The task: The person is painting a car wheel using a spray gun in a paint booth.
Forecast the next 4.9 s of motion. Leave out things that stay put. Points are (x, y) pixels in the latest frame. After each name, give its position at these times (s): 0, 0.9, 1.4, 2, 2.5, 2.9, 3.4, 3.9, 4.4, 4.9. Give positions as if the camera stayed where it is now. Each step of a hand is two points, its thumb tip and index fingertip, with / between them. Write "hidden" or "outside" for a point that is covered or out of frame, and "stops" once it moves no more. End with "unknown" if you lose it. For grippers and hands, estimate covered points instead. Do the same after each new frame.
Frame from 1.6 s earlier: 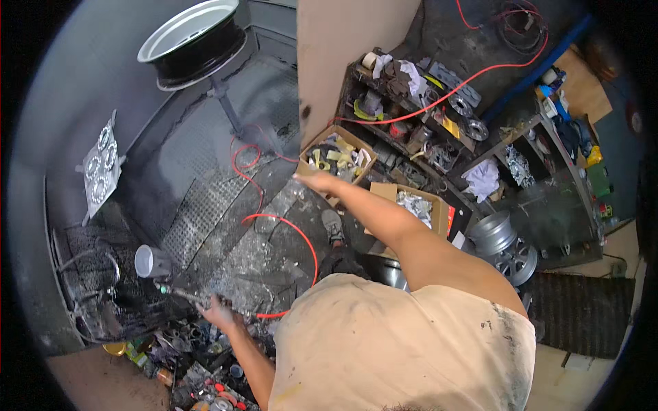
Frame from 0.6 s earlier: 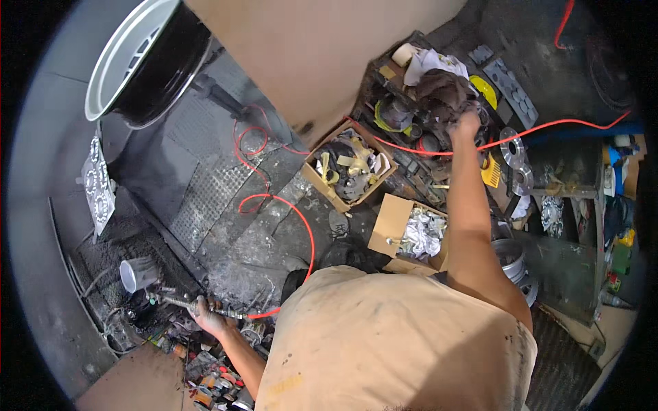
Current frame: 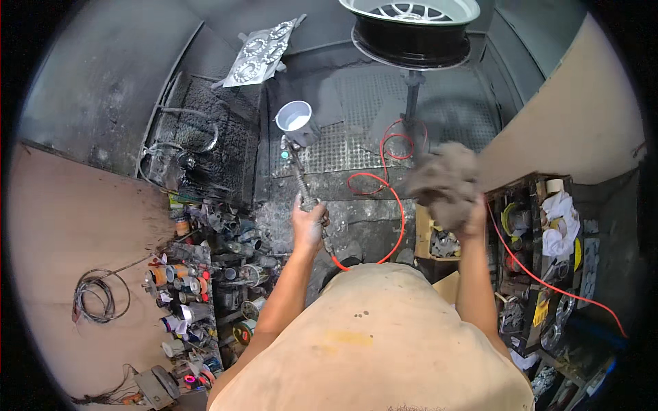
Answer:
metal spray gun with paint cup: (292, 147) (307, 149) (340, 135) (337, 144) (347, 149) (342, 157) (332, 197) (321, 221) (318, 223) (304, 221)
brown rag: (446, 185) (333, 177) (387, 191) (542, 219) (544, 230) stops
red air hose: (401, 214) (365, 249) (404, 251) (407, 221) (368, 233) (326, 185) (357, 203) (371, 209) (365, 211) (350, 202)
left hand: (325, 203)/(316, 197) (322, 211)/(314, 192) (343, 211)/(336, 191) (346, 213)/(338, 201) (356, 213)/(346, 188) (348, 211)/(348, 199) (311, 192)/(314, 195) (311, 220)/(312, 223) (308, 220)/(309, 226) (294, 215)/(292, 223)
right hand: (470, 185)/(456, 171) (325, 163)/(325, 146) (419, 186)/(415, 181) (556, 205)/(557, 215) (322, 163)/(338, 155) (333, 175)/(335, 168) (325, 223)/(331, 220) (308, 240)/(322, 237) (307, 240)/(321, 241) (298, 238)/(306, 232)

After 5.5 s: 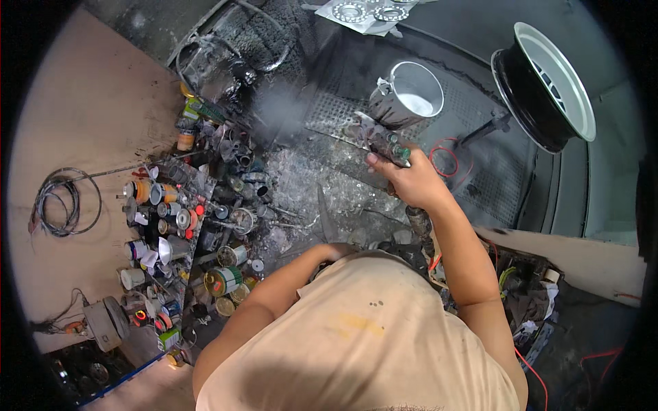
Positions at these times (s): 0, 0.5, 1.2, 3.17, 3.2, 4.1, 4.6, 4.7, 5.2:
metal spray gun with paint cup: (392, 139) (489, 132) (614, 129) (585, 202) (585, 200) (590, 184) (603, 70) (604, 62) hidden
silver alloy car wheel: (543, 87) (543, 87) (543, 87) (551, 94) (552, 92) (560, 106) (551, 96) (554, 92) (551, 99)
red air hose: (437, 257) (522, 163) (552, 109) (543, 174) (544, 173) (572, 177) (577, 78) (575, 71) (561, 117)
left hand: (357, 257)/(360, 255) (401, 191)/(399, 188) (485, 54)/(479, 55) (491, 84)/(492, 92) (491, 96)/(493, 104) (464, 159)/(461, 165) (491, 63)/(494, 64) (496, 79)/(498, 84) (488, 79)/(488, 84)
right hand: (368, 155)/(374, 161) (485, 150)/(479, 140) (601, 117)/(600, 127) (575, 192)/(570, 197) (575, 191)/(571, 195) (583, 179)/(579, 175) (594, 67)/(595, 76) (595, 59)/(596, 65) (617, 89)/(618, 97)

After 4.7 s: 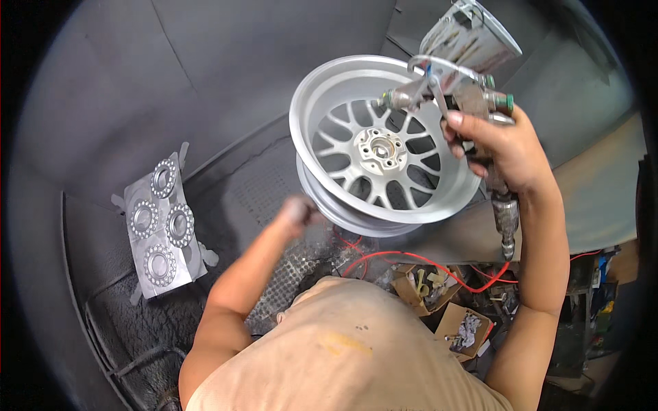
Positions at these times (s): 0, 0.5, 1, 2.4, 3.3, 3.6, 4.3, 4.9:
metal spray gun with paint cup: (468, 90) (497, 50) (552, 162) (474, 73) (498, 170) (491, 183) (491, 172) (477, 193)
silver alloy car wheel: (381, 147) (384, 146) (406, 144) (383, 147) (392, 145) stops
red air hose: (430, 262) (432, 264) (492, 273) (446, 259) (468, 258) (466, 264) stops
left hand: (314, 205)/(319, 196) (307, 201)/(310, 199) (344, 254)/(348, 239) (294, 182)/(297, 178) (348, 263)/(351, 242) (306, 204)/(308, 194) (302, 195)/(309, 192) (315, 203)/(320, 197)
right hand: (450, 118)/(450, 118) (478, 56)/(483, 62) (542, 177)/(546, 178) (457, 89)/(463, 98) (490, 192)/(496, 196) (485, 205)/(486, 199) (482, 194)/(479, 191) (470, 214)/(469, 209)

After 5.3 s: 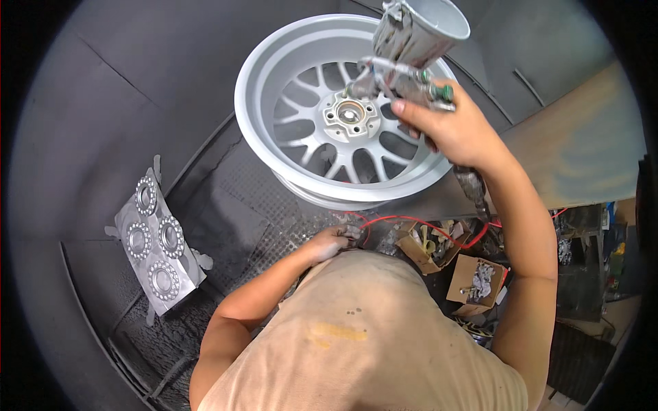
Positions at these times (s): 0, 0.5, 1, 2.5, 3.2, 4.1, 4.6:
metal spray gun with paint cup: (412, 80) (476, 87) (415, 147) (473, 124) (363, 310) outside outside
red air hose: (434, 227) (429, 236) (431, 224) (472, 260) (397, 283) outside outside
left hand: (345, 247)/(360, 235) (295, 221)/(301, 209) (340, 236)/(345, 216) (353, 222)/(354, 208) (339, 374)/(330, 373) (401, 387)/(401, 383) (391, 396)/(388, 394)
right hand: (395, 110)/(402, 105) (466, 109)/(467, 105) (405, 179)/(403, 177) (486, 164)/(479, 149) (361, 308)/(353, 293) outside outside/(199, 410)

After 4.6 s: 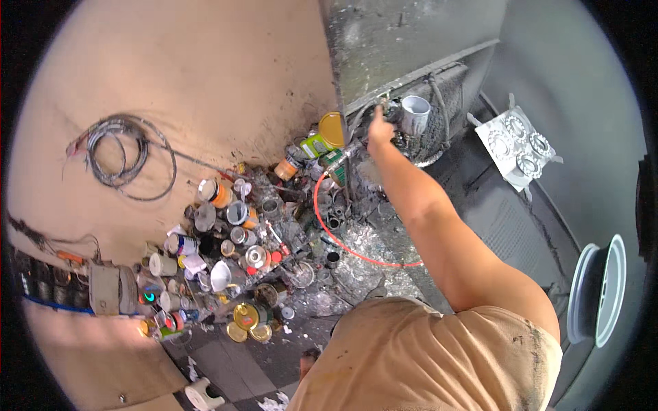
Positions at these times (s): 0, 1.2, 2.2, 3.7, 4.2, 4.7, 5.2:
metal spray gun with paint cup: (391, 116) (398, 116) (398, 116) (398, 116) (398, 116) (398, 116) (373, 122)
silver alloy car wheel: (596, 292) (596, 292) (612, 296) (586, 303) (592, 305) stops
red air hose: (337, 244) (471, 272) (471, 272) (471, 272) (471, 272) (381, 278) (387, 271)
left hand: (319, 349)/(319, 346) (591, 266)/(593, 264) unknown
right hand: (378, 106)/(386, 127) (537, 284)/(523, 278) (578, 276)/(583, 266) (538, 337)/(539, 340) (502, 352)/(494, 361) (494, 279)/(492, 285) (471, 261)/(472, 255)

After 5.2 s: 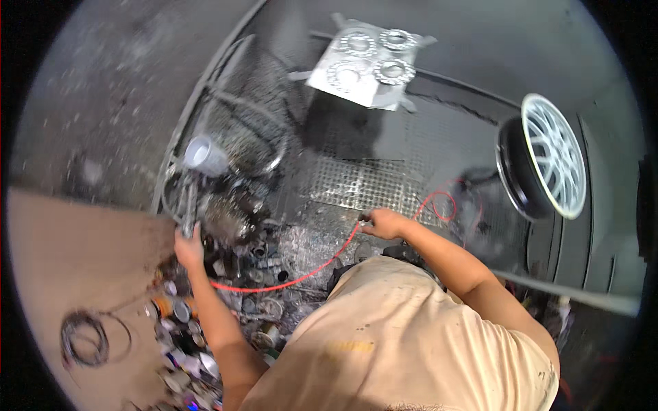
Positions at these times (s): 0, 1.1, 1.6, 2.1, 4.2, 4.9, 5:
metal spray gun with paint cup: (193, 185) (531, 262) (571, 263) (575, 207) (577, 219) stops
red air hose: (308, 273) (443, 245) (486, 253) (516, 227) (520, 204) stops
left hand: (196, 225)/(183, 229) (490, 284)/(482, 269) (503, 292)/(496, 291) (545, 178)/(554, 166) (550, 148)/(550, 146) stops
right hand: (361, 230)/(362, 219) (517, 256)/(524, 254) (560, 271)/(568, 257) (566, 208)/(563, 204) (569, 221)/(567, 215) stops

